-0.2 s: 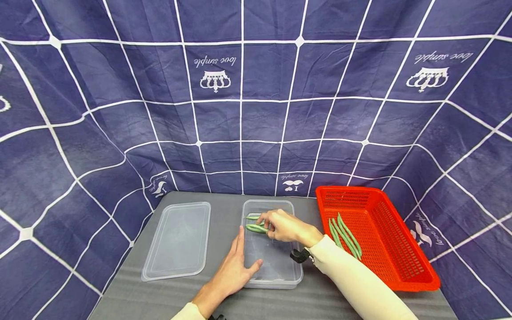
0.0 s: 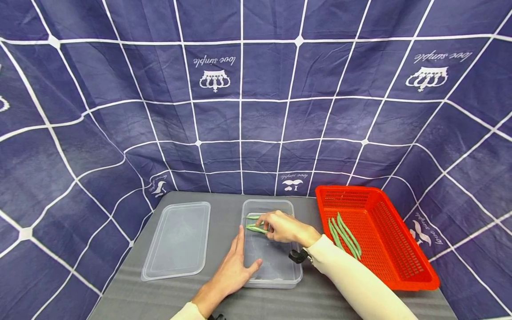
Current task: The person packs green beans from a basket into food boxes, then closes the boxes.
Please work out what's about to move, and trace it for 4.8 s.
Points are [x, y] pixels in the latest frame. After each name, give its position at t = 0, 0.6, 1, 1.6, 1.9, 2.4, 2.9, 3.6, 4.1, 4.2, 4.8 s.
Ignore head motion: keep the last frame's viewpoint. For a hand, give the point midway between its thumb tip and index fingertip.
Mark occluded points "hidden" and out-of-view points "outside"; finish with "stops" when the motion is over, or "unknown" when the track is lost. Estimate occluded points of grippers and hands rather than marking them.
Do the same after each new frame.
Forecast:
green bean: [349, 234] [349, 234] [349, 234] [349, 234] [349, 234] [349, 234] [349, 234] [349, 233] [351, 230] [352, 229] [347, 220]
right hand: [260, 233] [258, 234] [266, 229] [296, 215] [316, 211] [341, 219] [346, 231] [349, 232] [352, 228] [352, 228] [346, 223]

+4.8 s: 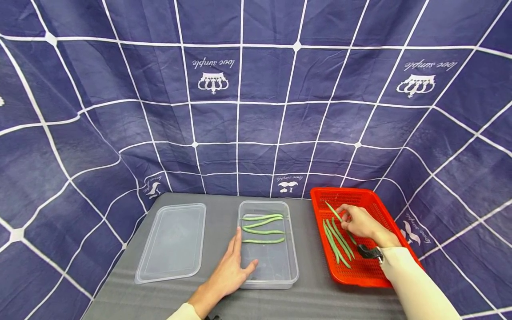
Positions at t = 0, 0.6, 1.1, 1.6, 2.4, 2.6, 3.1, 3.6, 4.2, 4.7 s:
green bean: [342, 220] [331, 214] [323, 216] [312, 218] [293, 220] [288, 221] [275, 222] [267, 228] [262, 236] [263, 240]
right hand: [340, 223] [329, 218] [321, 219] [311, 221] [294, 224] [289, 224] [278, 227] [267, 232] [263, 240] [263, 245]

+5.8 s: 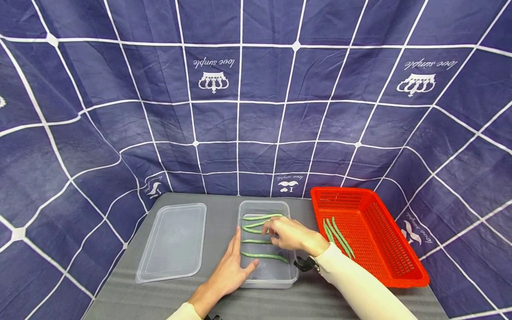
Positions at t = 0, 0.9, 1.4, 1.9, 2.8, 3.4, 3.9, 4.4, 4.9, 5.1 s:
green bean: [342, 237] [342, 237] [342, 237] [342, 237] [342, 237] [342, 237] [343, 235] [344, 233] [342, 226] [342, 224]
right hand: [266, 241] [289, 226] [309, 219] [325, 217] [338, 232] [338, 232] [338, 231] [342, 231] [341, 228] [341, 226]

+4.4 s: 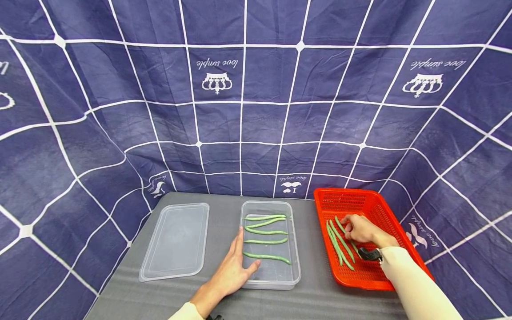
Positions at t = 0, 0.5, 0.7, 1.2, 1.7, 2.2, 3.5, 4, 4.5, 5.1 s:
green bean: [347, 235] [345, 228] [345, 226] [338, 220] [332, 215] [322, 216] [283, 225] [274, 232] [265, 236] [263, 238]
right hand: [345, 233] [344, 230] [344, 228] [338, 223] [330, 217] [320, 219] [286, 230] [272, 236] [265, 241] [260, 242]

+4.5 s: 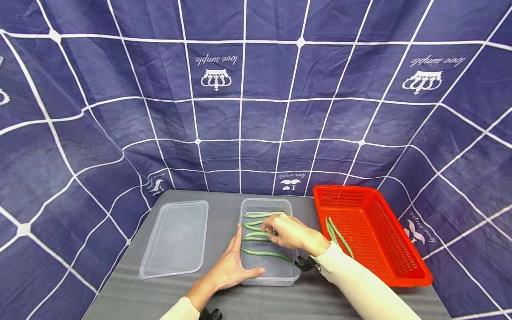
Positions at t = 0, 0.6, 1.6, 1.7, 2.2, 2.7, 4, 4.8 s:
green bean: [265, 234] [263, 235] [267, 250] stops
right hand: [265, 238] [260, 239] [274, 233] [277, 231] [297, 221] [323, 213] [335, 232] [335, 225]

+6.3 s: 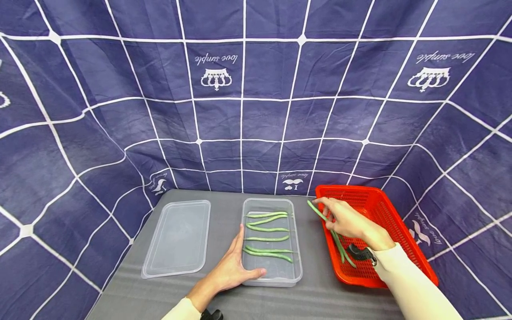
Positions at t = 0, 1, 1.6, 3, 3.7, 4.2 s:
green bean: [325, 219] [298, 224] [279, 235] [267, 250] stops
right hand: [320, 215] [296, 227] [274, 236] [262, 254] [270, 244] [297, 223]

